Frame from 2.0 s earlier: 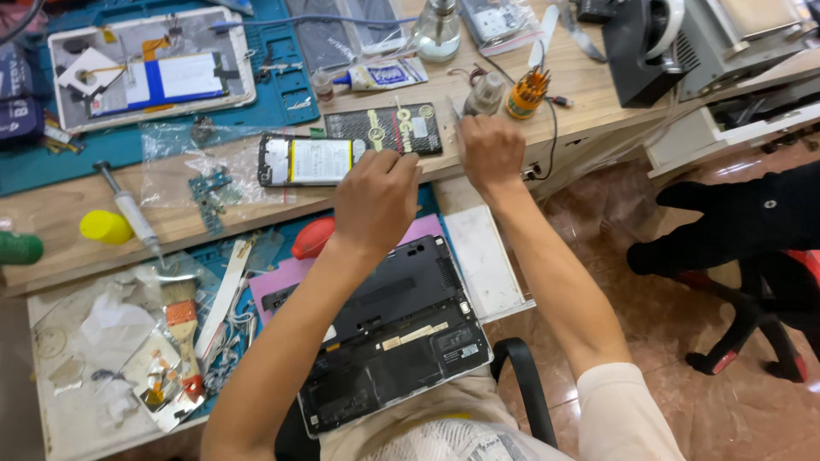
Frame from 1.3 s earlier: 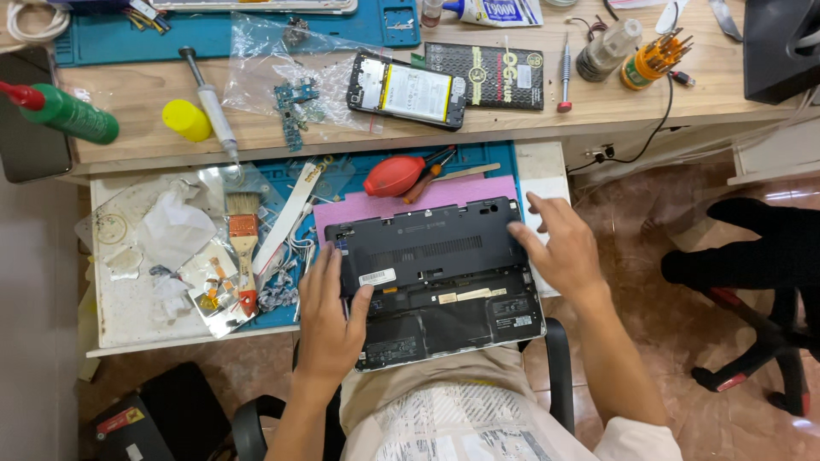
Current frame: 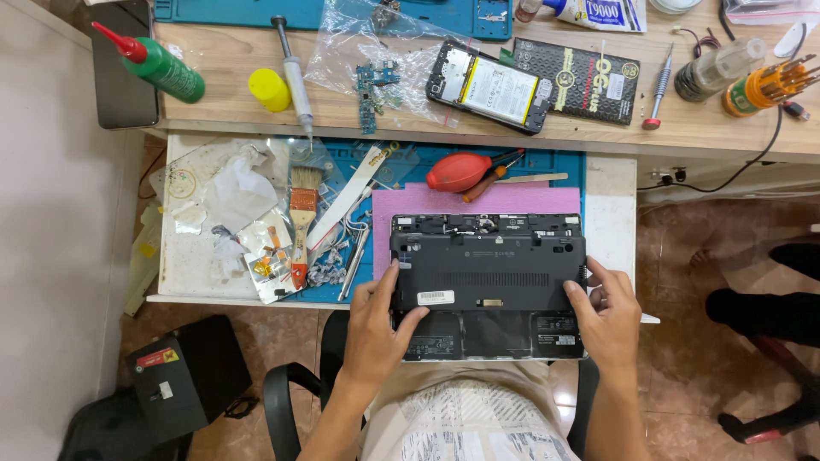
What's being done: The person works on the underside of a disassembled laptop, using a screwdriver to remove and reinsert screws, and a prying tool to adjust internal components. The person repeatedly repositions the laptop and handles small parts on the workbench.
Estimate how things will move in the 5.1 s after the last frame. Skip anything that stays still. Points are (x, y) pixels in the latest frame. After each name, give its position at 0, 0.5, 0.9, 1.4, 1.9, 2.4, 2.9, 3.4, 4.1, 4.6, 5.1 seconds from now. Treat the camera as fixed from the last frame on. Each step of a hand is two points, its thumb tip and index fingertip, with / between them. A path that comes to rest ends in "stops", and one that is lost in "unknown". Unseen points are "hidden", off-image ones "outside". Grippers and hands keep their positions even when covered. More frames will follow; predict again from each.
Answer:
black laptop bottom cover: (489, 273) (488, 260) (488, 258) (488, 252) (487, 250) (486, 248) (491, 249) (496, 247) (494, 249) stops
silver screwdriver with red cap: (661, 88) (661, 88) (661, 88) (661, 88) (661, 88) (661, 88) (661, 88) (663, 80) (572, 205) (537, 219) (503, 214)
left hand: (422, 309)/(392, 263) (421, 294)/(397, 253) (424, 294)/(402, 258) (427, 289)/(412, 257) (430, 285)/(413, 257) (454, 275)/(443, 236) (489, 276)/(477, 227) (489, 274)/(496, 242) (489, 272)/(498, 233) stops
right hand: (572, 284)/(589, 259) (568, 271)/(589, 248) (568, 270)/(589, 247) (570, 266)/(591, 238) (566, 267)/(587, 239) (533, 274)/(533, 250) (531, 275)/(534, 249) (657, 91)/(675, 96) (564, 208)/(571, 196) (533, 219)/(535, 217) (517, 205)/(522, 208)

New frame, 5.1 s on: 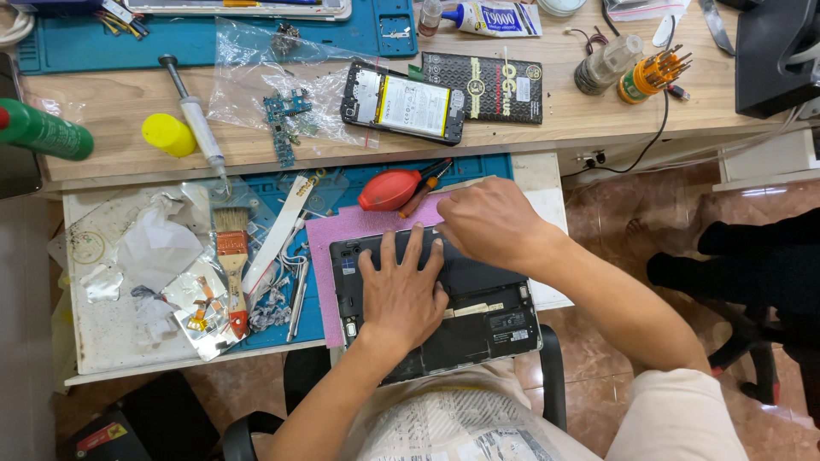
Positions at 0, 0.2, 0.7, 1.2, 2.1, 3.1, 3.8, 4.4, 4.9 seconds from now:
silver screwdriver with red cap: (439, 228) hidden hidden hidden (445, 223) (536, 233) (545, 220) (549, 223) (560, 228)
left hand: (435, 286)/(439, 247) (435, 282)/(439, 246) (434, 285)/(438, 247) (435, 282)/(439, 246) (437, 286)/(440, 246) (501, 212)/(489, 221) (497, 211)/(491, 225) (490, 218)/(488, 229) (502, 247)/(497, 252)
right hand: (451, 217)/(457, 219) (451, 221)/(441, 205) (445, 217)/(454, 207) (441, 216)/(461, 208) (450, 223)/(449, 203) (513, 230)/(514, 225) (521, 216)/(516, 222) (524, 219)/(518, 223) (539, 230)/(524, 226)

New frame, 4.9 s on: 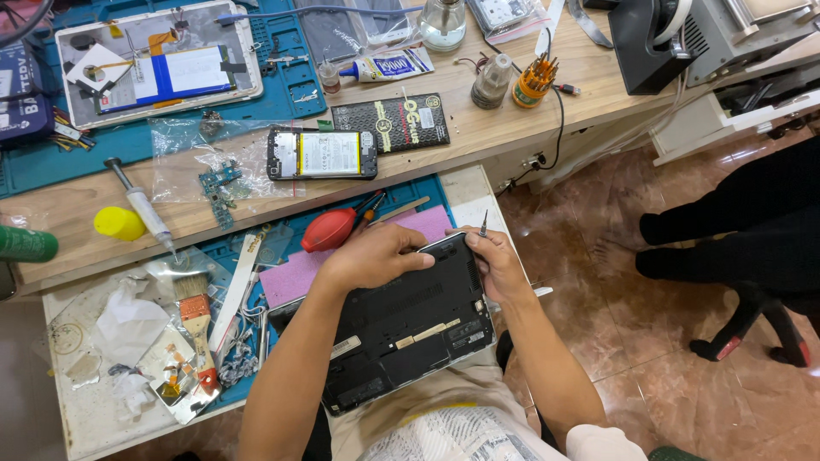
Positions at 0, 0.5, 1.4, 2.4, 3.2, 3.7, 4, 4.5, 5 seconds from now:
silver screwdriver with red cap: (483, 230) (482, 226) (477, 242) (451, 246) (371, 269) (346, 267) stops
left hand: (429, 259)/(429, 265) (426, 237)/(430, 248) (387, 261)/(393, 257) (352, 270)/(360, 264) (352, 266)/(360, 265) stops
right hand: (466, 236)/(453, 236) (456, 228)/(450, 233) (448, 246)/(444, 239) (452, 254)/(454, 238) (369, 269)/(372, 266) (358, 271)/(345, 257) (359, 261)/(353, 248) (353, 252)/(359, 241) (360, 263)/(342, 243)

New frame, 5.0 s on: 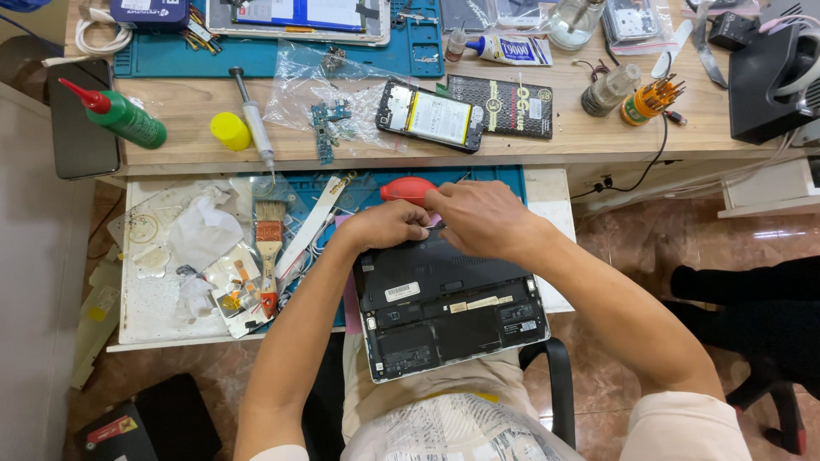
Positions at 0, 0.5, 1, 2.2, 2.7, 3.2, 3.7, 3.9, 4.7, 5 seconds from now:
silver screwdriver with red cap: (437, 228) (486, 208) (539, 226) (534, 226) (446, 243) (439, 243) (410, 240) (401, 231) (421, 238) (412, 230)
left hand: (424, 229)/(430, 235) (425, 230)/(431, 231) (428, 232)/(436, 230) (400, 241)/(380, 229) stops
right hand: (447, 228)/(435, 206) (481, 212)/(474, 209) (518, 225)/(520, 220) (523, 229)/(530, 217) (445, 247)/(444, 240) (442, 247)/(440, 240) (424, 251)/(419, 228) (423, 237)/(427, 226) (429, 235)/(429, 223) (426, 235)/(438, 224)

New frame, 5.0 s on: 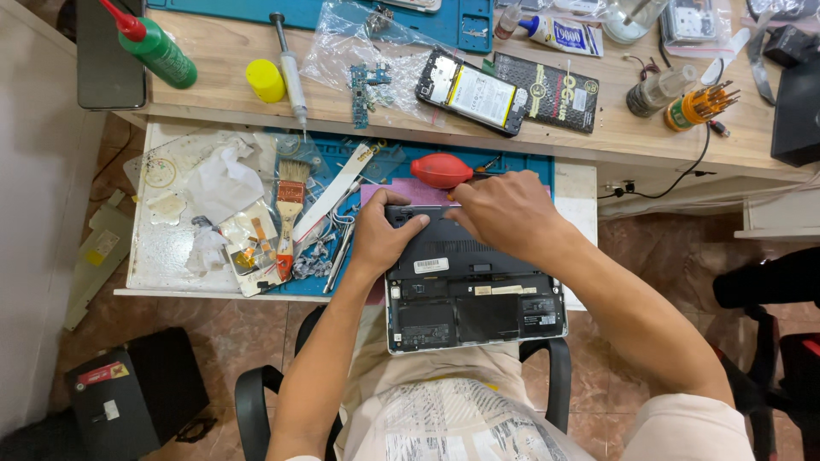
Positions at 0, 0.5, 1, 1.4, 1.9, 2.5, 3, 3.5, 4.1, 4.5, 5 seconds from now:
silver screwdriver with red cap: (445, 207) (443, 209) (453, 219) (448, 211) (448, 210) (454, 222) (426, 216) (432, 216) (540, 216) (578, 227) (581, 227)
left hand: (425, 218)/(406, 200) (426, 218)/(393, 182) (425, 218)/(392, 180) (424, 220)/(394, 180) (423, 222)/(396, 179) (424, 222)/(395, 177) (429, 229)/(412, 177) (427, 228)/(413, 182) (402, 200)/(408, 189) (396, 211)/(403, 192) (417, 205)/(415, 186)
right hand: (459, 214)/(473, 204) (457, 213)/(472, 204) (458, 228)/(460, 201) (461, 217)/(472, 205) (459, 219)/(468, 205) (461, 228)/(457, 203) (459, 229)/(457, 225) (453, 229)/(462, 220) (536, 224)/(548, 216) (569, 221)/(565, 220) (560, 222)/(563, 215)

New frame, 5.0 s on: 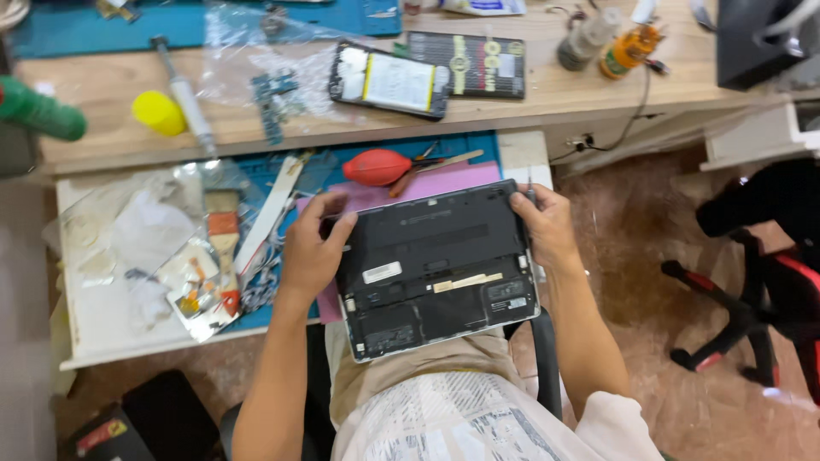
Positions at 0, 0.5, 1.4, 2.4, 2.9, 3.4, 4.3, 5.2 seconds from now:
black laptop: (436, 271) (441, 269) (434, 215) (441, 273) (426, 272) (408, 270) stops
black laptop bottom cover: (430, 237) (435, 235) (378, 229) (449, 310) (435, 308) (416, 307) (411, 310) (409, 311)
silver screwdriver with red cap: (532, 195) (532, 186) (544, 319) (537, 231) (521, 228) (429, 277) (383, 285) (378, 285)
left hand: (351, 213)/(346, 194) (506, 231)/(480, 180) (380, 169)/(368, 165) (363, 311)/(366, 298) (359, 300)/(355, 298) (355, 294)/(351, 293) stops
right hand: (509, 195)/(511, 186) (510, 189)/(510, 182) (563, 317)/(512, 317) (514, 235)/(511, 212) (500, 234)/(506, 211) (444, 285)/(435, 279) (385, 289)/(383, 285) (380, 285)/(382, 283)

